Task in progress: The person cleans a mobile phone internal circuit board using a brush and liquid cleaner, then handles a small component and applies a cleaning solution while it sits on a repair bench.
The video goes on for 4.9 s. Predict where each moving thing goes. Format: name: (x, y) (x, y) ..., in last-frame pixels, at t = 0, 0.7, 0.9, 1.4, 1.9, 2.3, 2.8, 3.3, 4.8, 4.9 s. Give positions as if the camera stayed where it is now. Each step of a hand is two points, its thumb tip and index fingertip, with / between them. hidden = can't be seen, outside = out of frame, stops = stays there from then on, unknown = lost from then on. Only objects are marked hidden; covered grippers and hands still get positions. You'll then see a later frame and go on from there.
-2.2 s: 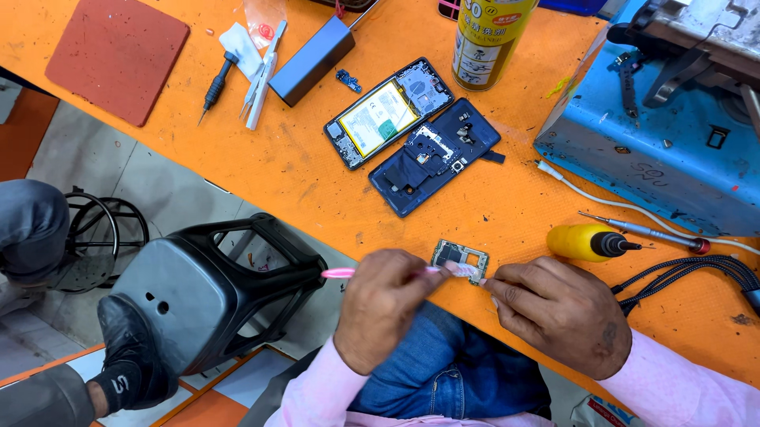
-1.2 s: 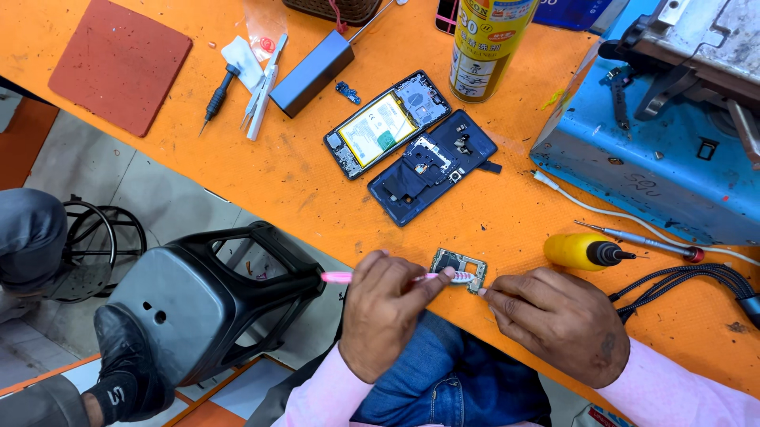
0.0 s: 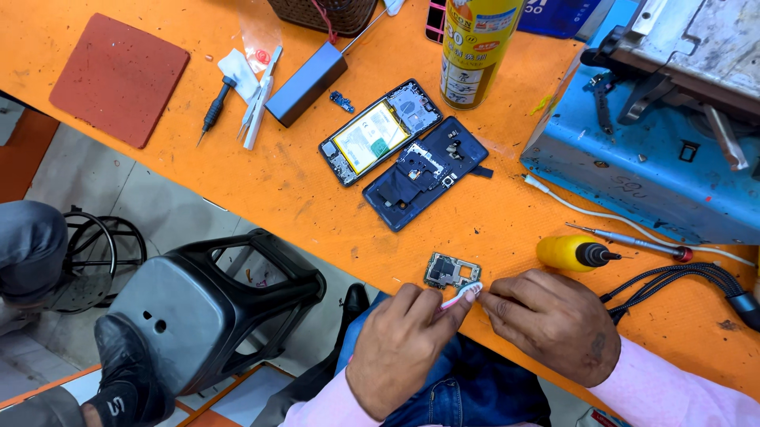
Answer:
pink toothbrush: (435, 311) (440, 298) (436, 316) (428, 289) (412, 319) (385, 297) (389, 308) (411, 294) (381, 296) (402, 296)
left hand: (447, 320)/(474, 284) (448, 315)/(473, 270) (449, 323)/(472, 277) (435, 303)/(463, 262) (424, 327)/(453, 285) (414, 308)/(442, 276) (416, 312)/(440, 281) (420, 296)/(440, 254) (413, 311)/(439, 281) (430, 310)/(453, 286)

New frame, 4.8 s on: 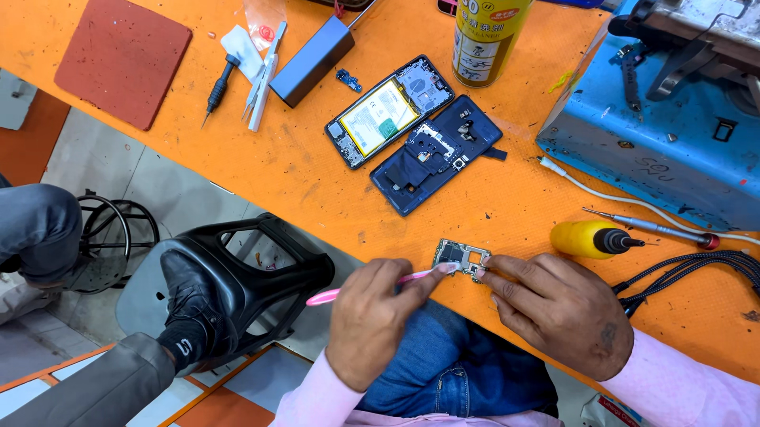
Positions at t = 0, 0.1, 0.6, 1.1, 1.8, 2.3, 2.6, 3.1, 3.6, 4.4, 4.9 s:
pink toothbrush: (385, 283) (406, 284) (395, 275) (390, 260) (404, 280) (399, 286) (403, 289) (405, 291) (406, 285) (411, 285) (402, 280)
left hand: (418, 299)/(444, 268) (435, 298)/(458, 274) (430, 288)/(451, 266) (435, 283)/(451, 267) (451, 292)/(469, 276) (446, 291)/(464, 275) (450, 296)/(469, 282) (446, 300)/(464, 285) (448, 296)/(465, 282) (460, 301)/(476, 285) (449, 294)/(462, 280)
right hand: (499, 303)/(483, 276) (500, 307)/(483, 276) (499, 305)/(486, 280) (498, 302)/(486, 281) (499, 306)/(491, 290) (488, 308)/(503, 296) (488, 301)/(496, 280) (482, 295)/(492, 270) (484, 293)/(496, 275) (487, 301)/(498, 286) (485, 299)/(496, 285)

